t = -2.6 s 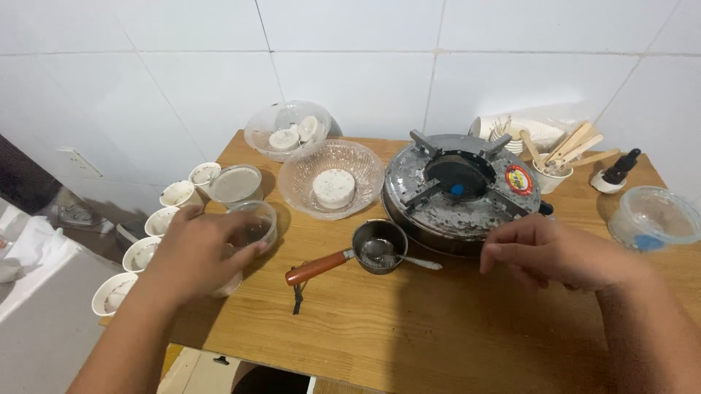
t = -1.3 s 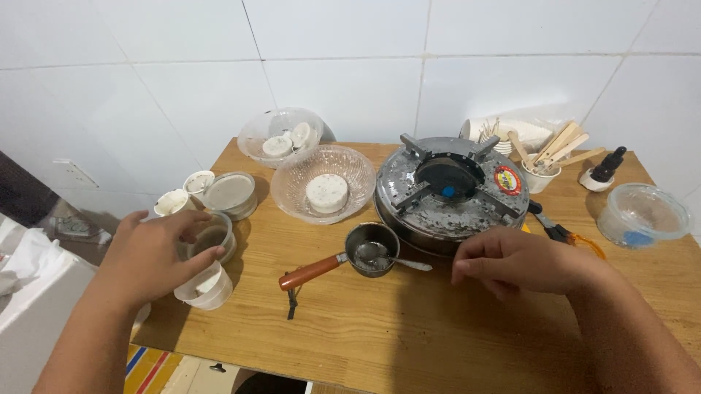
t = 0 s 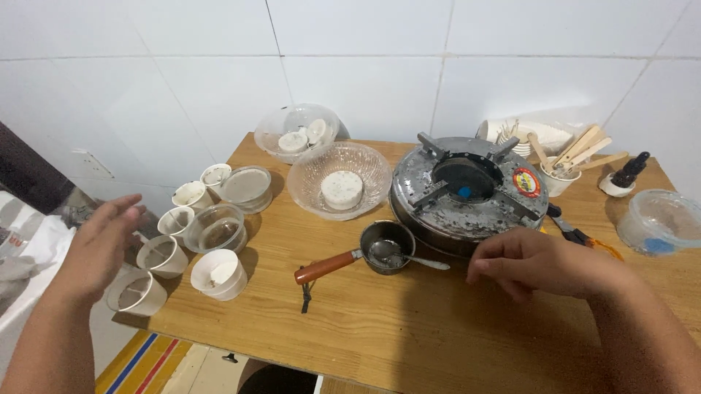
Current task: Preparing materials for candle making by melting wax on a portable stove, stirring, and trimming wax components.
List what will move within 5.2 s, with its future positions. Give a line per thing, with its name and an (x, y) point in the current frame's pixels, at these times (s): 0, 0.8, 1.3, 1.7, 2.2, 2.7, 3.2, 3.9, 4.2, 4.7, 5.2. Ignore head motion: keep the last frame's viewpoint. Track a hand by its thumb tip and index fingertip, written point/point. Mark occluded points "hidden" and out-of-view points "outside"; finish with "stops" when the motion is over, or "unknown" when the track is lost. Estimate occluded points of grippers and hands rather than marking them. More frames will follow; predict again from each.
white plastic cup: (219, 275) (219, 275) (219, 275) (219, 275) (219, 275) (219, 275) (219, 275) (219, 275) (219, 275) (224, 285) (322, 246)
left hand: (133, 210)/(143, 197) (126, 176)/(191, 189) (133, 179)/(198, 195) (188, 170)/(188, 177) (204, 173)/(202, 188) (191, 178)/(206, 177) (193, 171)/(203, 171) (199, 169)/(192, 162) (202, 196)/(198, 184) (222, 316)/(225, 296) (303, 273)/(308, 255)
right hand: (477, 268)/(474, 288) (479, 269)/(471, 290) (477, 268)/(470, 289) (478, 270)/(469, 291) (477, 272)/(467, 292) (477, 273)/(468, 293) (476, 272)/(466, 293) (478, 271)/(466, 293) (479, 273)/(467, 293) (478, 279)/(464, 298) (498, 316)/(531, 313)

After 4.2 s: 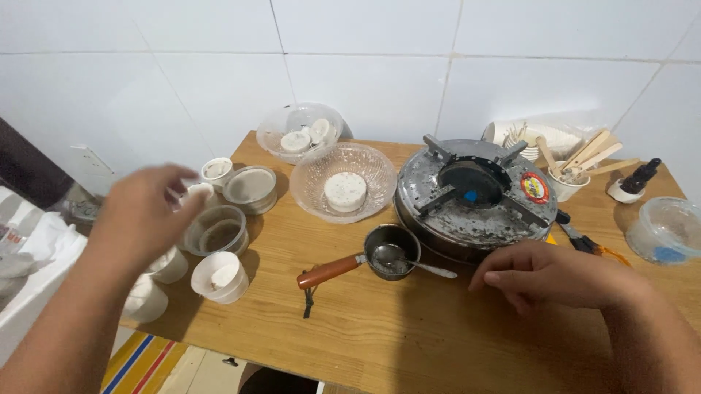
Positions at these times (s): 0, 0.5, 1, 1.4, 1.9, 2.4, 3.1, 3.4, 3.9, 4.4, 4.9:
white plastic cup: (220, 277) (230, 276) (316, 241) (512, 208) (639, 275) (577, 303) (577, 303) (578, 302) (592, 259) (557, 231) (558, 221)
paper cup of wooden sticks: (568, 182) (568, 182) (568, 182) (568, 182) (568, 182) (563, 179) (562, 181) (572, 181) (611, 166) (572, 205) (570, 198)
left hand: (204, 194)/(200, 181) (224, 316)/(227, 295) (308, 276)/(314, 257) (509, 238)/(488, 233) (659, 308)/(623, 297) (569, 337)/(560, 315) (591, 346)/(577, 279) (593, 334)/(577, 262) (627, 289)/(582, 196) (603, 250)/(531, 162) (603, 234)/(534, 152)
right hand: (487, 278)/(473, 297) (485, 283)/(470, 302) (506, 322)/(540, 319) (658, 267)/(657, 271) (613, 187)/(602, 172) (599, 194)/(592, 208) (589, 190)/(580, 198) (608, 190)/(598, 206) (666, 168)/(647, 172) (643, 202)/(627, 202) (660, 186)/(631, 194)

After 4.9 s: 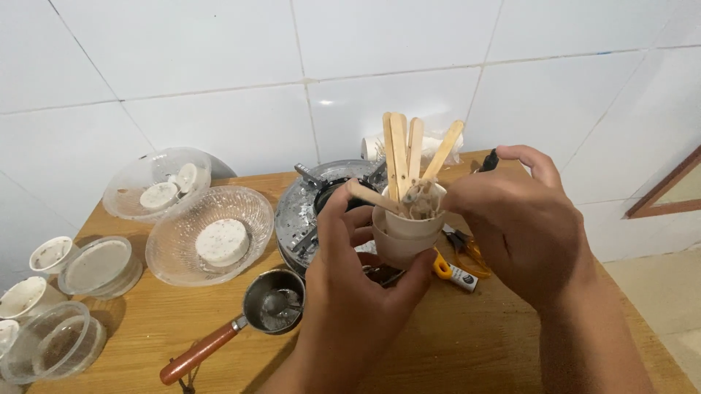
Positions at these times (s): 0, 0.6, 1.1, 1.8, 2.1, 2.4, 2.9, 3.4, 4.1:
white plastic cup: (405, 242) (400, 232) (402, 226) (451, 176) (451, 173) (442, 176) (431, 177) (432, 180) (431, 175)
paper cup of wooden sticks: (414, 214) (402, 205) (402, 200) (456, 154) (454, 153) (444, 159) (432, 166) (434, 168) (432, 162)
left hand: (431, 256)/(357, 185) (423, 249)/(347, 177) (414, 239)/(371, 200) (415, 246)/(354, 178) (417, 249)/(363, 183) (415, 249)/(371, 187) (423, 254)/(384, 195) (421, 254)/(388, 198) (407, 243)/(369, 192)
right hand: (469, 195)/(450, 207) (463, 190)/(449, 171) (404, 237)/(447, 184) (445, 177)/(495, 155) (443, 174)/(477, 172) (433, 173)/(464, 178) (421, 183)/(449, 187) (430, 192)/(452, 187) (436, 192)/(441, 192)

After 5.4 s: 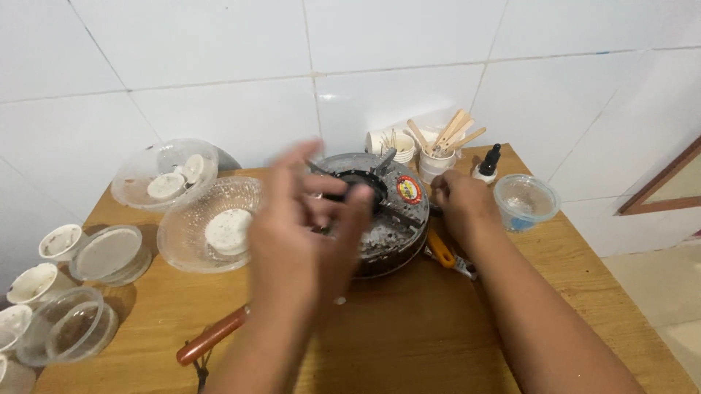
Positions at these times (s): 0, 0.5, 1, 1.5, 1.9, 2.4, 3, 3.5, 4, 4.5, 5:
small metal pot with wooden handle: (225, 326) (225, 326) (225, 326) (225, 326) (268, 281) (266, 286) (293, 200) (354, 174) (363, 186) (358, 189) (355, 191)
metal spoon: (301, 293) (301, 293) (301, 293) (301, 293) (303, 291) (296, 302) (309, 216) (367, 192) (386, 195) (382, 204) (381, 199)
left hand: (368, 186)/(317, 148) (148, 181)/(144, 177) (239, 251)/(229, 264) (262, 309)/(229, 306) (245, 329)/(236, 329) (235, 328)/(212, 331) (250, 226)/(220, 247) (318, 197)/(317, 191) (325, 200)/(325, 191) (326, 210)/(321, 192) (326, 219)/(324, 199)
right hand: (449, 193)/(436, 192) (452, 196)/(439, 190) (453, 191)/(444, 187) (431, 177)/(437, 196) (416, 185)/(433, 213) (436, 181)/(455, 214) (441, 213)/(430, 212) (449, 203)/(436, 199) (445, 194)/(442, 186) (447, 196)/(437, 193) (449, 198)/(436, 198)

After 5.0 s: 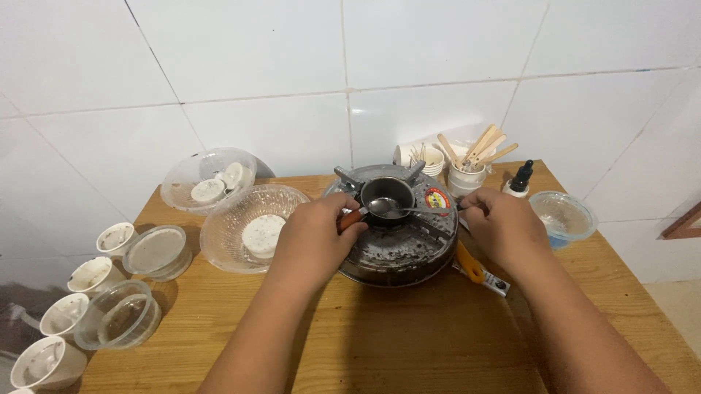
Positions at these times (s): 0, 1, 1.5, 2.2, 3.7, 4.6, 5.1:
small metal pot with wooden handle: (387, 201) (381, 201) (380, 198) (366, 191) stops
metal spoon: (411, 210) (412, 209) (412, 208) (416, 208) (399, 196) stops
clear plastic bowl with large wax disc: (255, 229) (255, 229) (255, 229) (255, 229) (272, 307) (342, 339) (402, 329)
round portable stove: (390, 225) (390, 225) (390, 225) (390, 225) (380, 218) (376, 217) (374, 214)
left hand: (357, 228)/(355, 209) (357, 230)/(353, 216) (365, 228)/(354, 203) (352, 237)/(335, 204) (264, 377)/(277, 368) (294, 372)/(297, 342) (368, 387)/outside
right hand: (479, 212)/(465, 212) (477, 214)/(457, 214) (475, 213)/(458, 212) (489, 214)/(468, 218) (430, 263)/(459, 270) (428, 260)/(450, 264) (424, 258)/(449, 256)

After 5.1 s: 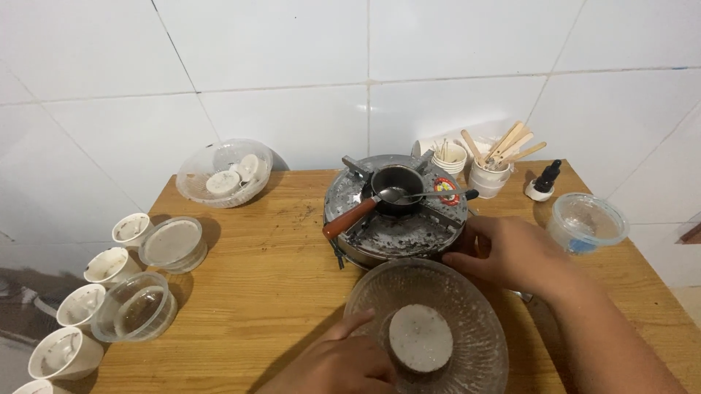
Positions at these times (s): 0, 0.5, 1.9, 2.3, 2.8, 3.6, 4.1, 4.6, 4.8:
metal spoon: (422, 195) (422, 195) (418, 194) (408, 202) (422, 215) (426, 196) (420, 204) stops
clear plastic bowl with large wax disc: (425, 334) (340, 341) (420, 334) stops
small white wax disc: (222, 182) (222, 182) (222, 182) (222, 182) (222, 182) (222, 182) (230, 174) (236, 167) (237, 154)
left hand: (391, 392)/outside (279, 376)/(289, 319) (361, 222)/(353, 205) (344, 225)/(343, 205) (357, 232)/(359, 214) (317, 198)/(317, 189) (247, 175)/(242, 185) (231, 161)/(238, 169) (220, 152)/(227, 154)
right hand: (447, 260)/(473, 259) (484, 232)/(486, 230) (453, 229)/(463, 187) (446, 232)/(467, 177) (447, 233)/(451, 225) (468, 206)/(467, 205) (458, 215)/(457, 211) stops

